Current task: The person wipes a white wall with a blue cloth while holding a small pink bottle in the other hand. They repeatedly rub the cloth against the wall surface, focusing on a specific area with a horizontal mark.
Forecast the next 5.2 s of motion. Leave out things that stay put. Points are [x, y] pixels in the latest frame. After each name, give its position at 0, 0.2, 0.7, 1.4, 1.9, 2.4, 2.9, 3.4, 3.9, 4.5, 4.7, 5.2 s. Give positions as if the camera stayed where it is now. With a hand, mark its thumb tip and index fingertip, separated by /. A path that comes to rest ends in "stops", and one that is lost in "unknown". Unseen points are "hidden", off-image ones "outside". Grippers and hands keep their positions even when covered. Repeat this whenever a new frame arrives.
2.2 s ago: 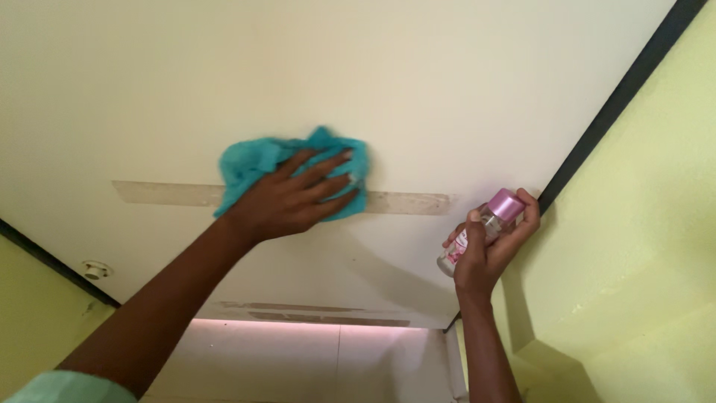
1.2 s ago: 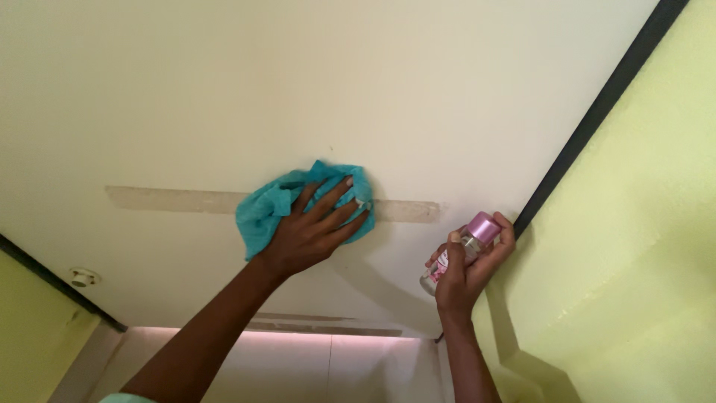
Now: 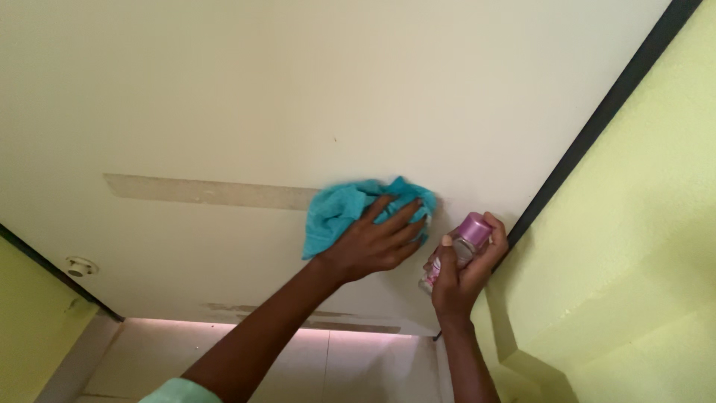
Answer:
blue cloth: [367, 215] [342, 209] [317, 206] [289, 197] [262, 196] [276, 224] [238, 239] [244, 240] [341, 261] [343, 234] [335, 228] [247, 231]
small bottle with pink cap: [455, 253] [450, 253] [432, 248] [402, 239] [387, 247] [394, 254] [400, 253] [412, 262] [390, 262] [446, 271] [447, 271] [420, 267]
left hand: [403, 246]/[415, 236] [378, 244]/[391, 234] [345, 238]/[358, 227] [305, 222]/[326, 213] [277, 211]/[293, 196] [288, 244]/[301, 219] [256, 237]/[230, 225] [265, 241]/[243, 225] [347, 282]/[360, 264] [358, 248]/[369, 235] [351, 243]/[357, 226] [268, 230]/[246, 214]
right hand: [448, 240]/[488, 217] [439, 240]/[477, 215] [418, 237]/[451, 211] [386, 234]/[413, 206] [372, 245]/[397, 219] [379, 254]/[404, 226] [385, 251]/[410, 225] [399, 253]/[428, 229] [378, 264]/[401, 237] [437, 258]/[470, 233] [439, 257]/[472, 232] [407, 257]/[435, 231]

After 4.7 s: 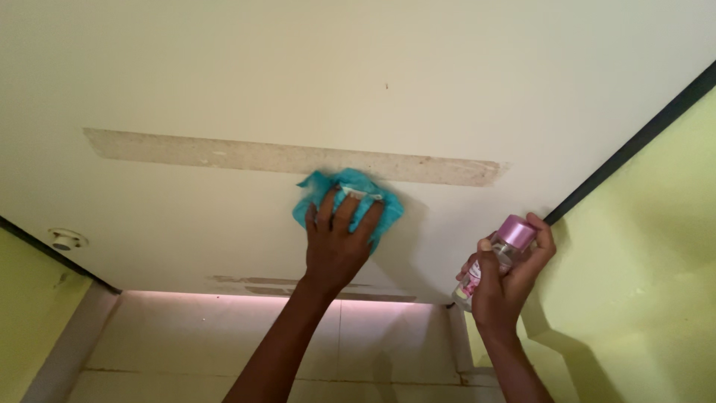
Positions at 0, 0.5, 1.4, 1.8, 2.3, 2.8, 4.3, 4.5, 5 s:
blue cloth: [349, 206] [239, 210] [168, 207] [334, 219] [171, 203] [283, 220] [607, 150] [592, 170] [579, 161]
small bottle with pink cap: [493, 262] [459, 256] [411, 254] [415, 252] [434, 250] [458, 257] [548, 290] [551, 295] [561, 300]
left hand: [368, 225]/[378, 205] [266, 208]/[237, 189] [162, 194]/[127, 192] [342, 240]/[343, 214] [190, 192]/[150, 183] [306, 234]/[303, 209] [651, 176]/[695, 157] [623, 207]/[649, 194] [599, 196]/[636, 184]
right hand: [483, 245]/[527, 215] [442, 243]/[479, 212] [390, 256]/[417, 226] [393, 256]/[422, 224] [415, 248]/[448, 216] [447, 239]/[488, 212] [549, 266]/[603, 248] [552, 271]/[607, 251] [556, 278]/[614, 257]

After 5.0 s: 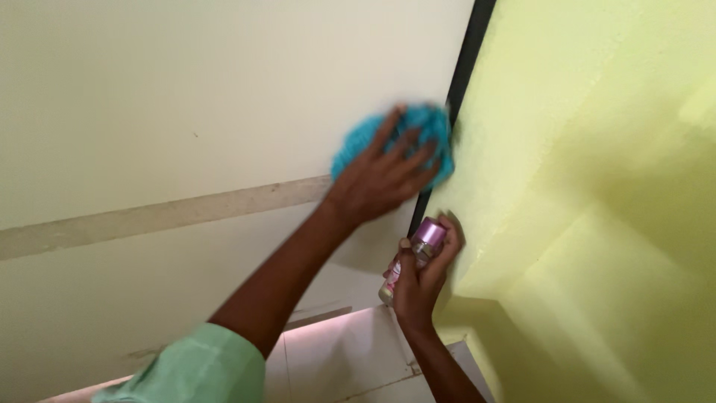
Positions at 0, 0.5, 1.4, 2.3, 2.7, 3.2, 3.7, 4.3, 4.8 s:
blue cloth: [396, 148] [392, 187] [370, 214] [378, 232] [384, 201] [380, 226] [323, 207] [341, 214] [274, 244]
small bottle with pink cap: [412, 261] [412, 263] [419, 265] [419, 280] [417, 282] [417, 282] [414, 274] [407, 267] [419, 260]
left hand: [417, 172]/[436, 158] [407, 212]/[416, 202] [387, 246]/[400, 235] [393, 263]/[407, 250] [395, 227]/[413, 220] [389, 256]/[398, 246] [336, 250]/[349, 238] [348, 254]/[357, 248] [285, 275]/[304, 269]
right hand: [405, 244]/[441, 217] [404, 246]/[440, 222] [410, 249]/[449, 223] [425, 255]/[454, 236] [426, 251]/[443, 239] [425, 253]/[445, 238] [409, 255]/[440, 229] [399, 252]/[432, 227] [406, 248]/[440, 224]

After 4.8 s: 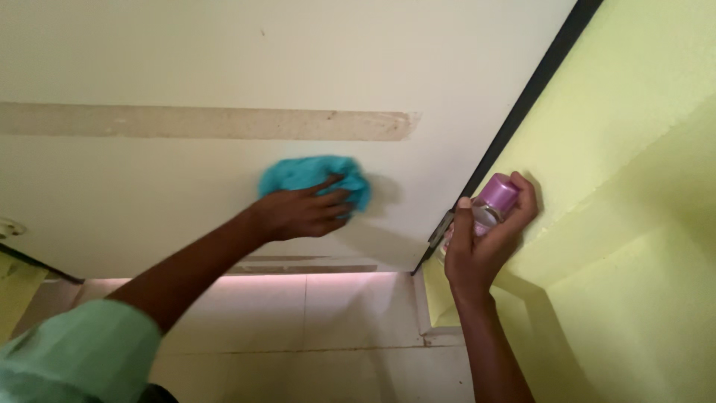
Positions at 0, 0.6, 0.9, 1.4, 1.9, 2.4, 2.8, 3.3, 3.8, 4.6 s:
blue cloth: [314, 184] [423, 171] [401, 201] [407, 214] [378, 195] [220, 152] outside [356, 136] [298, 156] [220, 184]
small bottle with pink cap: [481, 216] [483, 226] [487, 226] [491, 229] [467, 223] [459, 219] [453, 214] [442, 214] [440, 210] [428, 214]
left hand: [324, 218]/[344, 214] [430, 204]/[441, 198] [410, 229]/[418, 226] [413, 235]/[422, 231] [380, 226]/[399, 221] [240, 187]/[266, 179] [216, 21]/outside [377, 180]/[394, 173] unknown
right hand: [466, 201]/[516, 175] [471, 210]/[522, 185] [472, 211]/[520, 188] [477, 213]/[528, 190] [449, 212]/[492, 186] [442, 210]/[481, 184] [436, 204]/[475, 179] [425, 206]/[463, 179] [425, 202]/[462, 176] [411, 207]/[446, 179]

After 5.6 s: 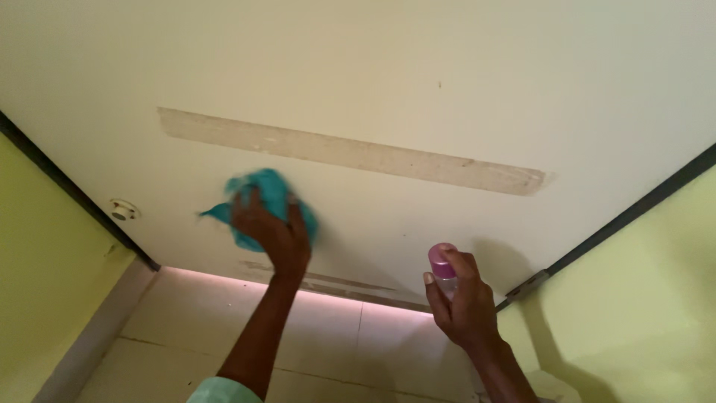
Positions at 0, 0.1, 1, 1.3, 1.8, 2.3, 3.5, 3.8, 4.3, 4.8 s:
blue cloth: [263, 210] [287, 210] [277, 214] [269, 208] [227, 212] [371, 215] [394, 247] [376, 207] [377, 201] [328, 185]
small bottle with pink cap: [446, 275] [449, 267] [446, 274] [464, 272] [486, 271] [484, 271] [485, 276] [491, 274] [485, 274] [478, 275]
left hand: [294, 202]/[257, 189] [326, 215]/[300, 193] [278, 190]/[242, 188] [279, 186]/[242, 183] [239, 186]/[201, 185] [382, 229]/[405, 213] [405, 263]/[431, 253] [389, 225]/[409, 207] [386, 222]/[411, 205] [349, 202]/[347, 178]
right hand: [431, 274]/[450, 245] [428, 269]/[451, 240] [429, 275]/[452, 245] [447, 267]/[478, 234] [464, 269]/[499, 237] [463, 270]/[496, 239] [462, 277]/[495, 249] [467, 274]/[503, 246] [462, 272]/[494, 244] [458, 276]/[486, 244]

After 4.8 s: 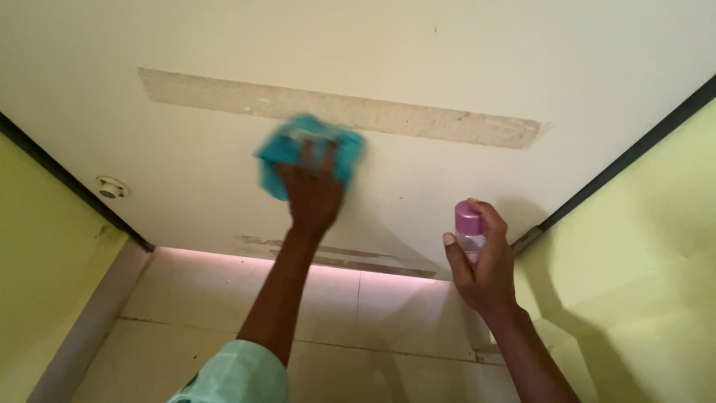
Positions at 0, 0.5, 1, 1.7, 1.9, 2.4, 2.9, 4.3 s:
blue cloth: [310, 153] [251, 182] [361, 204] [358, 215] [363, 222] [366, 217] [364, 219] [365, 185]
small bottle with pink cap: [470, 235] [471, 234] [475, 240] [489, 246] [488, 246] [486, 246] [481, 244] [517, 260]
left hand: [333, 170]/[330, 144] [238, 154]/[207, 163] [370, 224]/[390, 204] [371, 233]/[393, 221] [376, 238]/[399, 227] [376, 230]/[401, 223] [378, 232]/[401, 221] [382, 199]/[406, 182]
right hand: [449, 237]/[477, 203] [450, 237]/[477, 203] [454, 241]/[482, 207] [468, 247]/[496, 214] [468, 247]/[494, 214] [466, 247]/[491, 215] [462, 248]/[488, 215] [513, 240]/[548, 212]

